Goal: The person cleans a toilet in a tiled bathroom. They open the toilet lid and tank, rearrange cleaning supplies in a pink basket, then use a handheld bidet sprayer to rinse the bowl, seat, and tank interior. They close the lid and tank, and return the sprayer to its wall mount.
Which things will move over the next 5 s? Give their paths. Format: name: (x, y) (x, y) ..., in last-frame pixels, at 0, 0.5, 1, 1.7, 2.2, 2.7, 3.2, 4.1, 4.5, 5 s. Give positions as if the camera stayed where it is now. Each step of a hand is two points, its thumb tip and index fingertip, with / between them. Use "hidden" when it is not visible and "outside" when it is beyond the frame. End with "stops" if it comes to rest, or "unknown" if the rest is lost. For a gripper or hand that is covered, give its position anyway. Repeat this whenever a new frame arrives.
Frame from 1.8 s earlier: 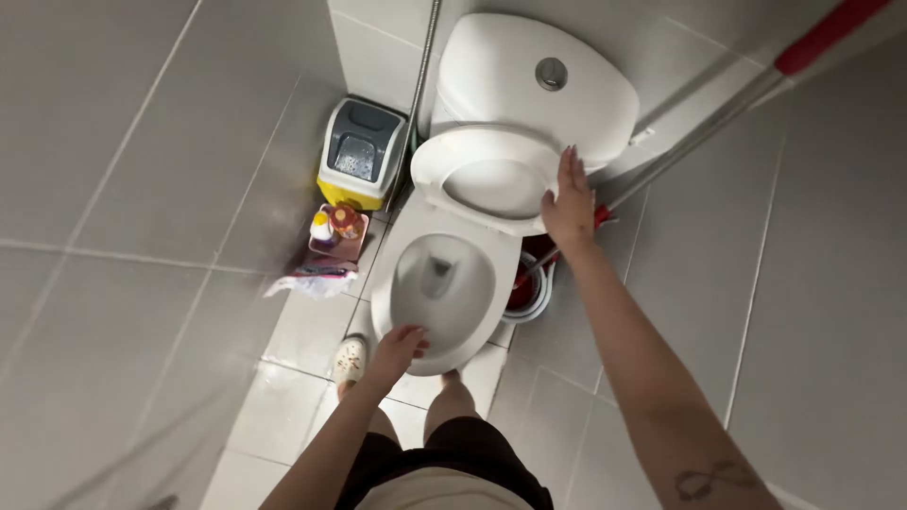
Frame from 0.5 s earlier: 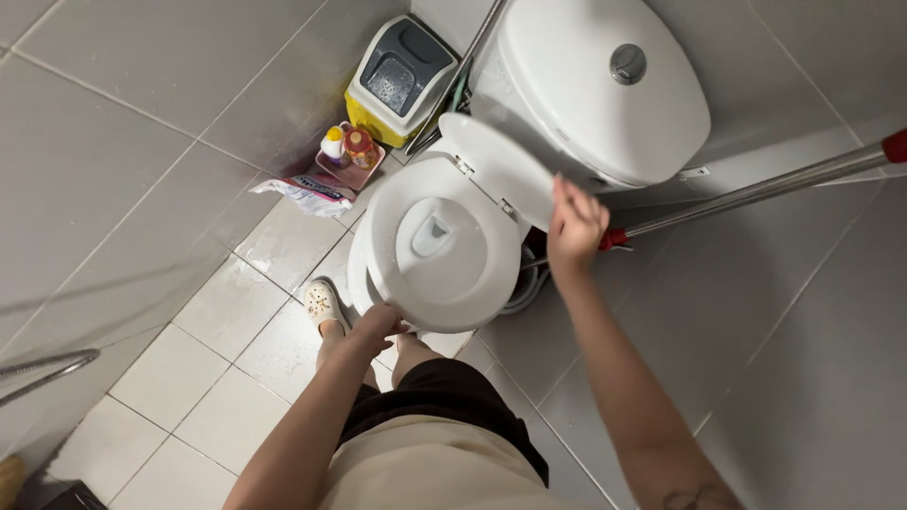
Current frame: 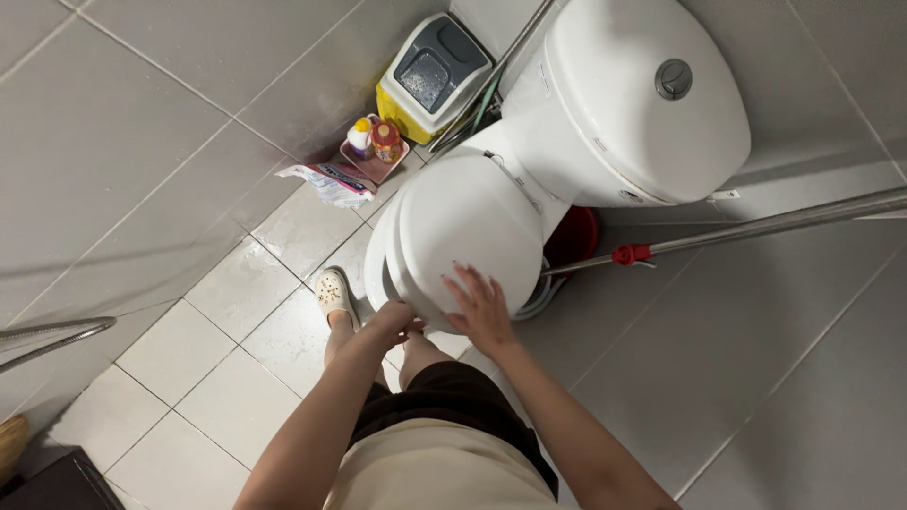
white toilet seat lid: (468, 234) (528, 182) (559, 152) (573, 127) stops
white toilet seat ring: (411, 262) (467, 245) (484, 232) (520, 165) (543, 152) (584, 128) stops
white toilet tank lid: (655, 92) (655, 92) (655, 92) (655, 92) (655, 92) (675, 52) (679, 50) (640, 67) (665, 74) (687, 49)
mop with red and steel handle: (758, 227) (758, 227) (758, 227) (758, 227) (758, 227) (758, 227) (758, 227) (758, 227) (758, 227) (783, 190)
left hand: (416, 313)/(423, 307) (420, 295)/(423, 298) (434, 257)/(435, 277) (498, 135)/(485, 152) (461, 126)/(457, 146) (549, 8)/outside (563, 3)/outside (542, 18)/outside (500, 74)/(496, 52) (388, 259)/(390, 255)
right hand: (447, 315)/(446, 276) (573, 222)/(569, 194) (602, 173)/(643, 127) (516, 171)/(523, 140) (530, 148)/(554, 110) (645, 144)/(642, 165) (661, 153)/(667, 164) (657, 153)/(665, 162) (652, 168)/(659, 178) (700, 197)/(699, 203)

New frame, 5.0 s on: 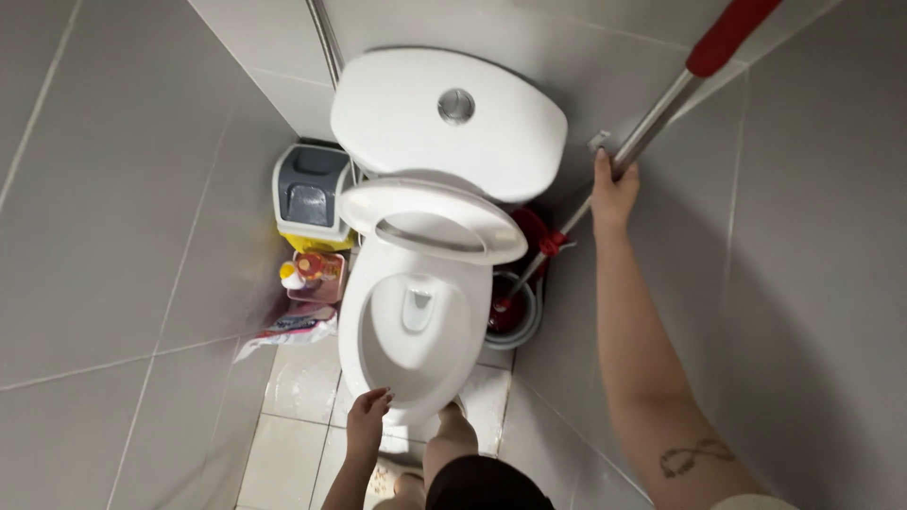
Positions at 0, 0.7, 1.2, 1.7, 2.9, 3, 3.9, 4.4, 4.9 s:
mop with red and steel handle: (624, 159) (612, 228) (595, 244) (549, 258) (677, 168) (692, 152) (622, 172) hidden hidden
left hand: (383, 397)/(385, 388) (696, 278)/(656, 177) (722, 261)/(653, 255) (605, 247)/(575, 253) (286, 450)/(277, 435) (300, 463)/(290, 451) outside/(319, 500) (310, 414)/(304, 406) (289, 293)/(268, 278)
right hand: (601, 151)/(609, 151) (562, 226)/(557, 197) (524, 238)/(531, 237) (514, 258)/(540, 228) (698, 103)/(716, 86) (789, 79)/(776, 50) (508, 321)/(504, 321) (368, 329)/(370, 324) (359, 286)/(385, 270)

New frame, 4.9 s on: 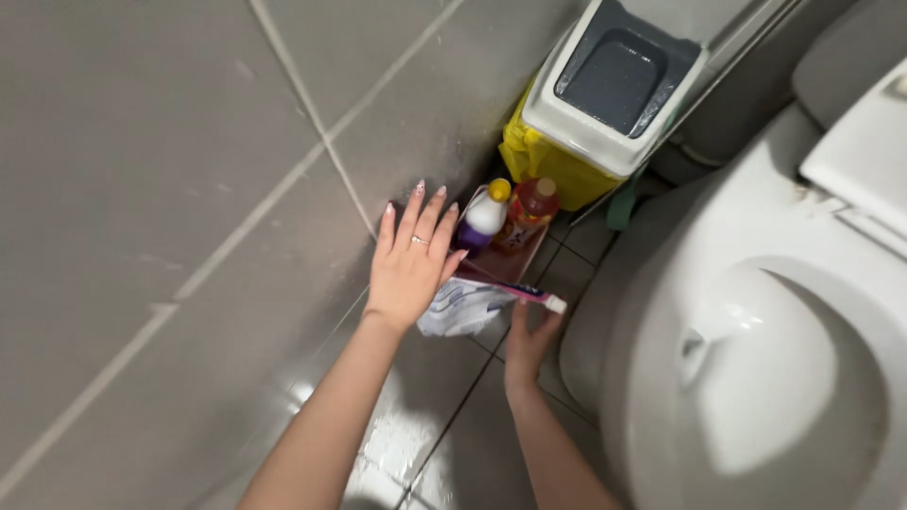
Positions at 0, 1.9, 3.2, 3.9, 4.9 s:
pink and white refill pouch: (468, 300) (330, 407) (463, 356) stops
pink plastic basket: (503, 252) (485, 239) (493, 300) (511, 302) (513, 290)
white and purple cleaner bottle with yellow cap: (483, 218) (483, 218) (516, 282) (509, 248) (503, 297)
red tea bottle: (527, 214) (527, 214) (527, 214) (527, 214) (571, 279)
left hand: (459, 255)/(449, 207) (432, 451)/(425, 443) (504, 294)/(471, 252) (517, 236)/(467, 221) (472, 310)/(422, 316)
right hand: (521, 302)/(560, 297) (498, 256)/(484, 253) (487, 328)/(484, 333) (518, 330)/(517, 341) (522, 282)/(565, 258)

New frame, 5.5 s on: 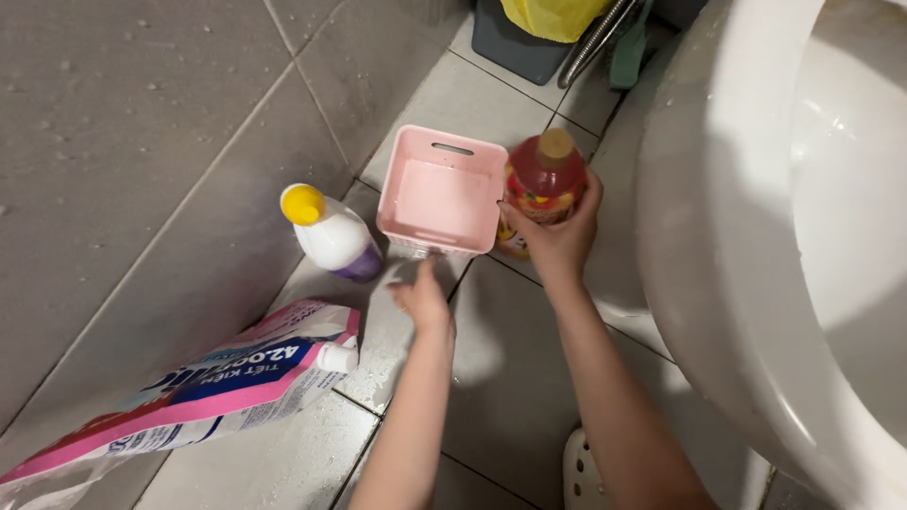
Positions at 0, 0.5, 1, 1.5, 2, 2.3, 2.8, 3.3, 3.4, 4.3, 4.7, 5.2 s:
pink plastic basket: (442, 191) (439, 176) outside outside outside outside (469, 57) (441, 143) (447, 154) (471, 193) (475, 186) (480, 176)
red tea bottle: (539, 188) (558, 195) (565, 171) (566, 159) (562, 152) (567, 146) (570, 151) (560, 130) (569, 103) (421, 127) (441, 138) (417, 132)
left hand: (430, 258)/(387, 285) (440, 218)/(447, 217) (408, 12)/outside (431, 1)/outside (416, 7)/outside (414, 9)/outside (421, 100)/(393, 54) (442, 184)/(452, 199) (455, 188)/(464, 204) (484, 224)/(485, 232) (485, 226)/(480, 237) (473, 205)/(469, 205)
right hand: (504, 205)/(578, 164) (514, 200)/(593, 174) (519, 180)/(595, 145) (516, 175)/(586, 135) (517, 175)/(583, 131) (522, 166)/(587, 125) (527, 168)/(585, 130) (522, 151)/(614, 92) (512, 124)/(630, 49) (416, 125)/(487, 69) (432, 148)/(494, 86) (421, 240)/(435, 203)

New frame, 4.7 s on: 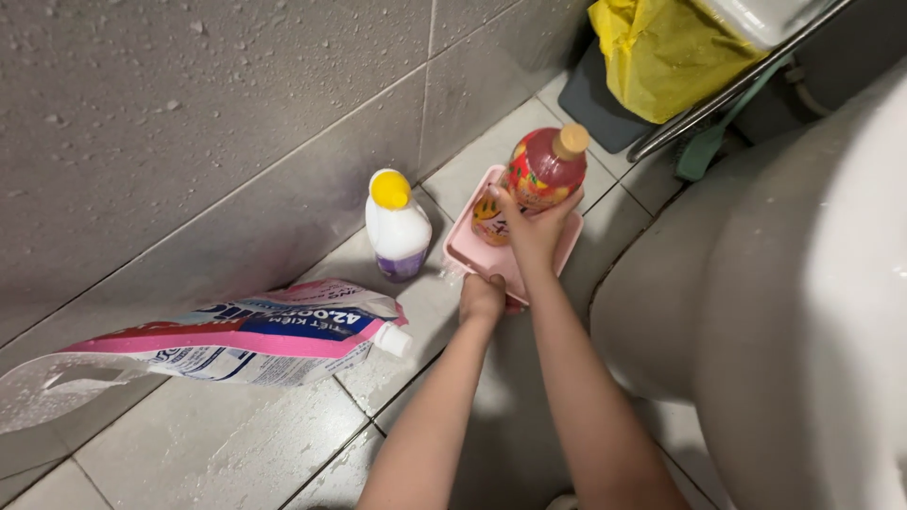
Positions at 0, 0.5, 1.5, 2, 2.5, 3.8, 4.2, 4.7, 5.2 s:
pink and white refill pouch: (241, 343) (241, 343) (241, 343) (241, 343) (241, 343) (241, 343) (241, 343) (275, 270) (266, 228)
pink plastic basket: (510, 238) (511, 234) (496, 235) (523, 237) (461, 238) (478, 238) (495, 212) (495, 212) (473, 193)
white and purple cleaner bottle with yellow cap: (397, 228) (397, 228) (389, 223) (489, 213) (534, 235) (539, 213) (477, 128) stops
red tea bottle: (536, 177) (520, 160) stops
left hand: (494, 277)/(483, 285) (489, 257)/(484, 256) (480, 267)/(480, 265) (481, 274)/(476, 260) (472, 274)/(480, 274) (474, 266)/(474, 271) (448, 344)/(470, 307) (254, 242)/(258, 225) (244, 191)/(245, 190)
right hand: (497, 189)/(565, 170) (447, 257)/(475, 233) (367, 260)/(410, 215) (449, 261)/(506, 219) (501, 278)/(554, 255) (505, 254)/(565, 235) (461, 295)/(467, 281) (390, 264)/(389, 257) (469, 233)/(459, 222)

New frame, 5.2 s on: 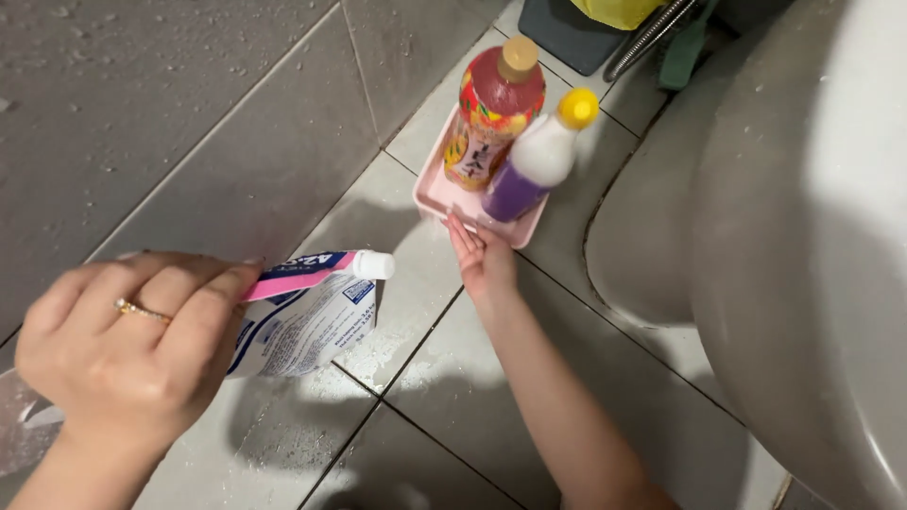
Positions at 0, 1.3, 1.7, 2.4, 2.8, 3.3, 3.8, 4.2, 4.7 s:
pink and white refill pouch: (276, 319) (280, 299) (384, 208) (350, 183) (355, 175) (389, 154) stops
pink plastic basket: (479, 187) (506, 104) stops
left hand: (239, 275)/(240, 275) (250, 187)/(235, 203) unknown
right hand: (479, 226)/(466, 216) (464, 254)/(454, 248) (362, 312)/(396, 251) (356, 256)/(377, 237) (362, 252)/(406, 224) (420, 301)/(443, 267) (466, 314)/(481, 284) (489, 368)/(521, 298) unknown

